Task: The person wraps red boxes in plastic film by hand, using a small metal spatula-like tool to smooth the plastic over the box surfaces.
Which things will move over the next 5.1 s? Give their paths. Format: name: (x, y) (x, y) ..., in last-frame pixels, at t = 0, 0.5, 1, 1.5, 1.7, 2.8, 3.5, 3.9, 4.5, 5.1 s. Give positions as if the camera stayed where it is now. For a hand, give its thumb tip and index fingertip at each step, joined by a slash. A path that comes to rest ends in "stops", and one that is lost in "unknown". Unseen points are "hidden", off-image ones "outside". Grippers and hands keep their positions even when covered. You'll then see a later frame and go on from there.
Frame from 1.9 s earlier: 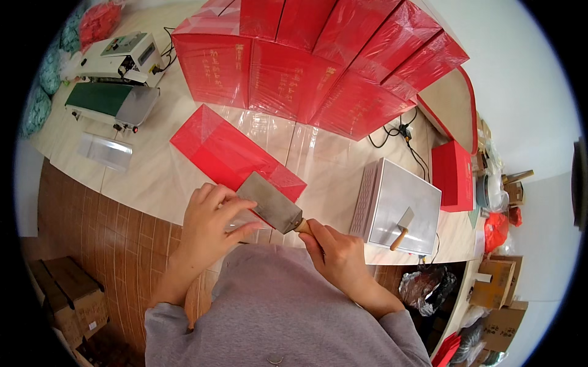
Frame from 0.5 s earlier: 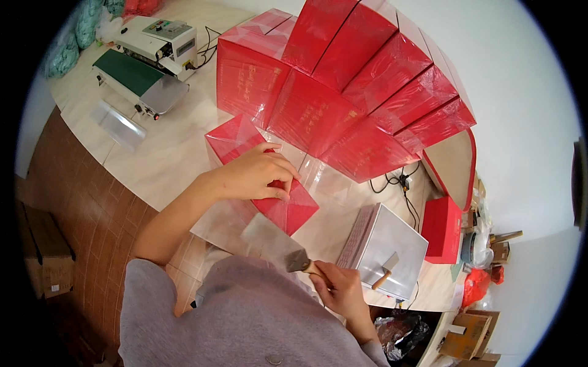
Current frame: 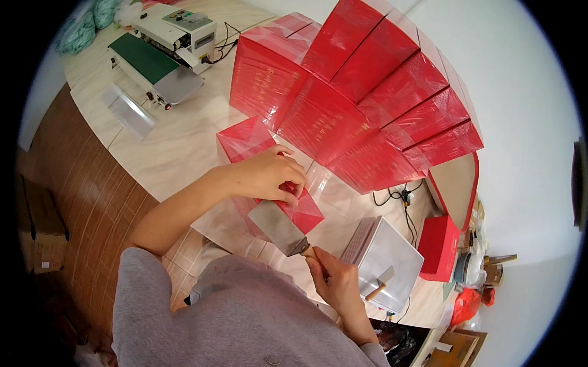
metal spatula with wooden handle: (290, 240) (311, 251) (310, 257) (275, 191) (261, 168) (257, 159) (308, 248) (298, 229) (371, 254) (379, 262)
left hand: (294, 207)/(289, 197) (297, 185)/(299, 186) (276, 123)/(285, 122) (220, 136)/(239, 137) (223, 142)/(240, 143) (215, 135)/(235, 138) (220, 130)/(230, 120) (218, 126)/(229, 114) (211, 124)/(215, 110) (216, 175)/(215, 172)
right hand: (308, 262)/(313, 252) (323, 274)/(327, 267) (325, 280)/(330, 270) (293, 209)/(299, 205) (274, 184)/(285, 183) (270, 174)/(278, 171) (317, 271)/(331, 271) (305, 253)/(319, 253) (369, 265)/(367, 271) (330, 222)/(348, 209)

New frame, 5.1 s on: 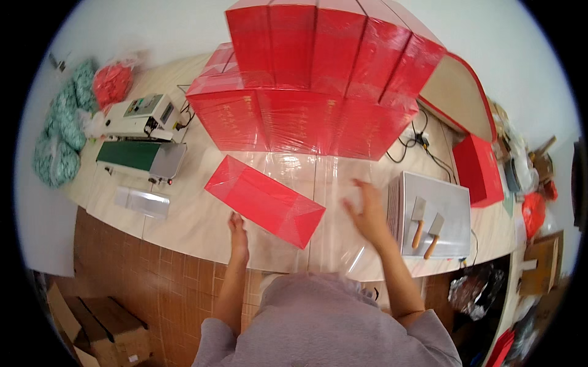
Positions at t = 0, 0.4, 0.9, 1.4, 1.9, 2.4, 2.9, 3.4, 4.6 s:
red box in clear plastic film: (265, 202) (275, 203) (255, 192) (261, 194) (273, 209) stops
metal spatula with wooden handle: (435, 234) (435, 234) (435, 234) (435, 234) (435, 234) (435, 234) (431, 233) (418, 214) (338, 230)
left hand: (235, 215)/(236, 212) (293, 231)/(311, 236) (232, 200)/(254, 184) (197, 197)/(207, 183) (205, 170)/(195, 148) (199, 166)/(193, 163) (316, 172)/(314, 169) (318, 199)/(303, 198) (298, 253)/(300, 238)
right hand: (346, 205)/(357, 184) (228, 189)/(229, 145) (338, 261)/(346, 207) (293, 239)/(328, 183) (328, 232)/(376, 184) (424, 232)/(433, 226) (424, 243)/(430, 247) (425, 230)/(424, 226) (355, 247)/(360, 236)

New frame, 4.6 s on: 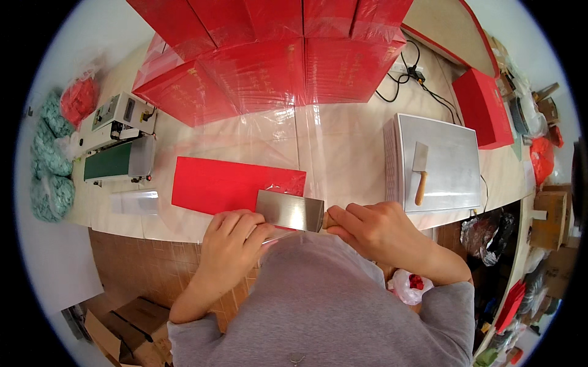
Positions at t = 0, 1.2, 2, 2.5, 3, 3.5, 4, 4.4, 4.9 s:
red box in clear plastic film: (239, 189) (239, 189) (239, 189) (239, 189) (239, 189) (239, 189) (239, 189) (253, 179) (296, 161)
metal spatula with wooden handle: (309, 216) (322, 230) (325, 220) (314, 195) (307, 185) (332, 193) (446, 177) (440, 180) (440, 180)
left hand: (271, 243)/(267, 229) (265, 184)/(259, 180) (251, 174)/(253, 173) (248, 176)/(246, 158) (280, 172)/(284, 145) (250, 179)/(250, 176) (159, 175)/(175, 160) (187, 170)/(198, 157) (232, 186)/(241, 166)
right hand: (333, 233)/(339, 219) (353, 242)/(353, 225) (352, 236)/(358, 224) (342, 208)/(349, 197) (330, 200)/(337, 191) (355, 199)/(356, 191) (451, 179)/(449, 188) (326, 218)/(334, 175) (344, 170)/(336, 156)

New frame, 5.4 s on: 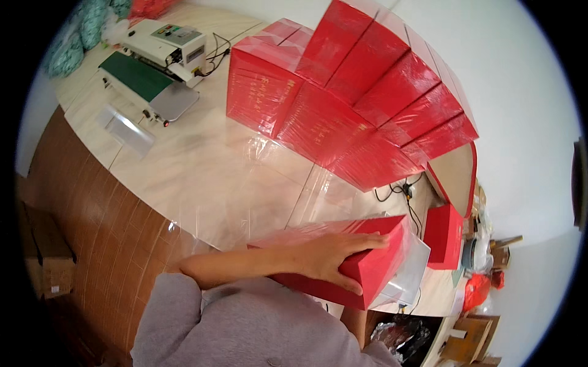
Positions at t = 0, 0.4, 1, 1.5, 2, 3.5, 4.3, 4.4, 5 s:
red box in clear plastic film: (335, 260) (312, 209) (274, 197) stops
metal spatula with wooden handle: (384, 257) (384, 257) (384, 257) (379, 259) (376, 250) (361, 255) (318, 244) (316, 244) (326, 254)
left hand: (360, 290)/(384, 236) (331, 284)/(332, 264) (304, 265)/(295, 242) (319, 247)/(305, 238) (306, 218)/(298, 213) (284, 213)/(292, 209) (288, 257)/(290, 238) (282, 259)/(287, 243) (300, 227)/(291, 219)
right hand: (388, 244)/(384, 227) (317, 185)/(305, 172) (299, 175)/(299, 165) (370, 269)/(376, 268) (375, 259)/(374, 257) (375, 270)/(378, 260) (333, 265)/(337, 250) (330, 265)/(335, 250) (341, 273)/(347, 262)

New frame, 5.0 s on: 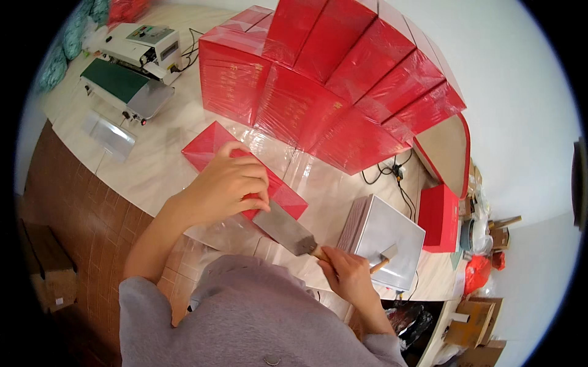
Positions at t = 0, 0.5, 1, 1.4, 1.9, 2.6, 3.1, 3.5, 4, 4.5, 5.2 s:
red box in clear plastic film: (244, 179) (244, 179) (244, 179) (244, 179) (244, 179) (230, 190) (237, 183) (237, 186) (245, 184) stops
metal spatula with wooden handle: (300, 240) (270, 249) (283, 231) (306, 244) (243, 224) (203, 154) (269, 191) (218, 144) (292, 213) (293, 212) (369, 242)
left hand: (266, 211)/(257, 203) (274, 207)/(262, 194) (248, 153)/(246, 153) (246, 157)/(248, 155) (184, 122)/(198, 126) (189, 152)/(206, 155) (191, 142)/(209, 140) (195, 147)/(198, 133) (190, 147)/(187, 127) (185, 146)/(183, 127) (174, 136)/(180, 122)
right hand: (319, 261)/(324, 248) (297, 267)/(300, 256) (302, 253)/(308, 243) (326, 264)/(329, 257) (276, 245)/(278, 229) (235, 172)/(237, 162) (292, 209)/(296, 198) (242, 161)/(250, 152) (312, 234)/(316, 218) (312, 234)/(318, 224) (363, 249)/(362, 252)

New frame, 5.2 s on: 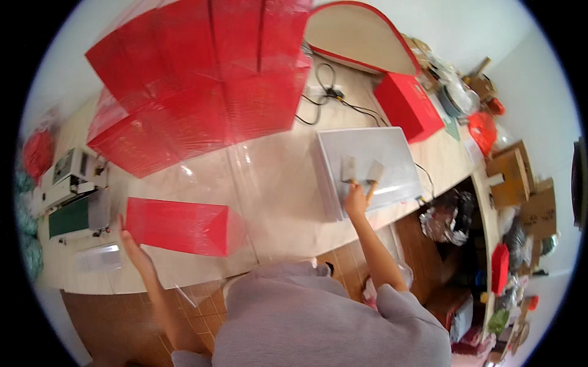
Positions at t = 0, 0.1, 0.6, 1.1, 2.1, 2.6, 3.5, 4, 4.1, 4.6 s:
red box in clear plastic film: (182, 228) (182, 228) (188, 218) outside outside stops
unwrapped red box with printed label: (415, 104) (415, 104) (415, 104) (415, 104) (415, 104) (415, 104) (415, 104) (416, 110) (420, 109) (450, 111)
left hand: (122, 230)/(121, 215) (126, 231)/(125, 215) (149, 237)/(153, 224) (135, 97)/(116, 31) (185, 38)/(162, 14) (261, 173)/(263, 163) (405, 119)/(386, 116) (402, 102)/(392, 107) (410, 101)/(396, 102) (436, 121)/(413, 96)
right hand: (350, 188)/(352, 190) (347, 194)/(353, 186) (231, 250)/(238, 208) outside (352, 1)/outside (396, 214)/(403, 207) (438, 146)/(436, 148) (435, 143)/(426, 142) (437, 142)/(427, 140) (467, 149)/(453, 142)

